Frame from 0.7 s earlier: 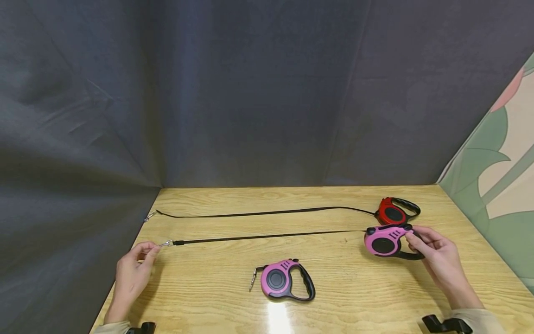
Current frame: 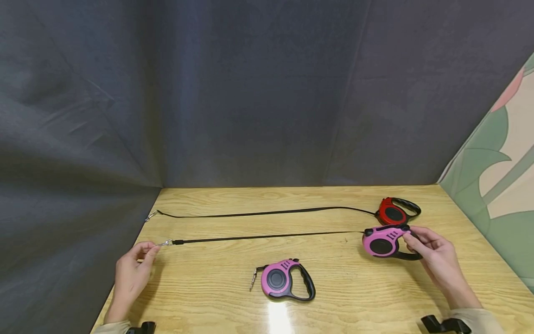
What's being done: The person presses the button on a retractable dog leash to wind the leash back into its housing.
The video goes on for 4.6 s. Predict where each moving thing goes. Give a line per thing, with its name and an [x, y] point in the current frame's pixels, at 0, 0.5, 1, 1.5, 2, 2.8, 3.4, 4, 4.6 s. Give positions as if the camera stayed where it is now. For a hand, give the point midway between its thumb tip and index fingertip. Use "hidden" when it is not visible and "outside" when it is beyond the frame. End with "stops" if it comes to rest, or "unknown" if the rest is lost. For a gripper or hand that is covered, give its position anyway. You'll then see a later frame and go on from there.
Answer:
pink retractable dog leash: [385, 243] [383, 244] [381, 244] [380, 244] [379, 245] [378, 245] [373, 247] [371, 245] [369, 246]
left hand: [162, 248] [163, 248] [165, 248] [166, 248] [169, 248] [172, 249] [174, 249] [177, 249] [180, 248]
right hand: [412, 234] [411, 234] [409, 235] [408, 234] [406, 235] [405, 234] [399, 235] [395, 233] [395, 232]

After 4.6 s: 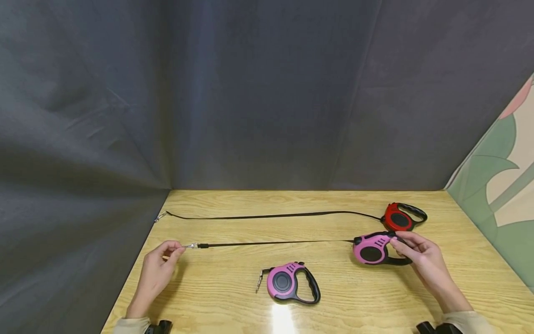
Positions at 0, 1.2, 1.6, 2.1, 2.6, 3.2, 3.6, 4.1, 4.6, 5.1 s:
pink retractable dog leash: [374, 250] [369, 250] [367, 251] [361, 250] [359, 252] [357, 254] [355, 254] [353, 255] [351, 254] [349, 253]
left hand: [188, 249] [191, 248] [191, 248] [193, 249] [195, 249] [198, 250] [200, 251] [202, 251] stops
right hand: [400, 237] [394, 239] [391, 240] [387, 238] [386, 241] [383, 243] [380, 244] [378, 243] [375, 243] [373, 242]

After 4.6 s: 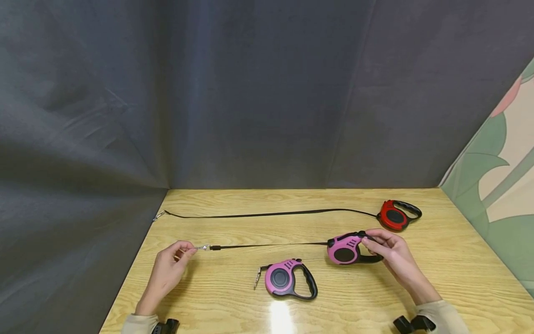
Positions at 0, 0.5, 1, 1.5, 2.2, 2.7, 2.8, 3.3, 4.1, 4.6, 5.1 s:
pink retractable dog leash: [347, 250] [345, 250] [342, 251] [340, 252] [336, 254] [334, 255] [332, 256] [329, 257] [325, 256] [322, 257] [318, 257]
left hand: [201, 250] [203, 250] [206, 251] [207, 252] [209, 253] [211, 254] [212, 255] [217, 256] [221, 258] [224, 259] [227, 258]
right hand: [371, 239] [369, 239] [365, 240] [363, 240] [358, 242] [356, 243] [355, 244] [350, 246] [346, 245] [343, 245] [340, 245]

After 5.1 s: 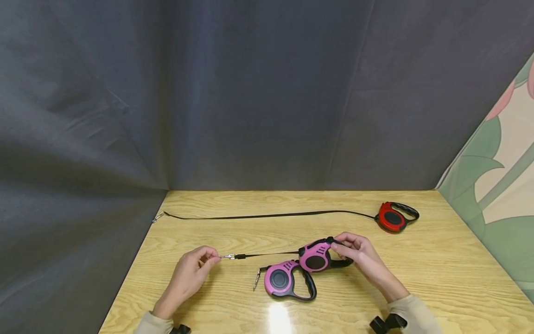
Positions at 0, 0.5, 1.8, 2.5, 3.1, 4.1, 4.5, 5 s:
pink retractable dog leash: [317, 258] [315, 258] [306, 260] [300, 261] [294, 262] [288, 257] [282, 247] [273, 236]
left hand: [226, 259] [230, 259] [237, 262] [244, 263] [249, 264] [251, 260] [262, 248] [265, 235]
right hand: [338, 246] [336, 246] [326, 247] [319, 249] [313, 249] [308, 245] [303, 233] [292, 222]

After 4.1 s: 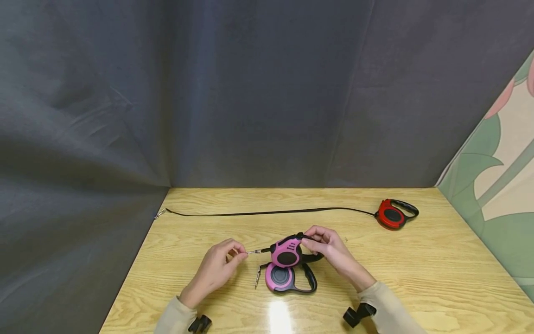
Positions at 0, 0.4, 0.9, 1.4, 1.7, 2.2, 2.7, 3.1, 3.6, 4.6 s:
pink retractable dog leash: [289, 253] [283, 244] [273, 233] [275, 236] [275, 239] stops
left hand: [252, 256] [263, 244] [266, 231] [267, 233] [268, 235] [268, 236] [258, 234] [241, 231] [217, 225] unknown
right hand: [308, 242] [303, 229] [293, 219] [295, 224] [295, 229] [295, 232] [306, 228] [326, 222] [347, 215] unknown

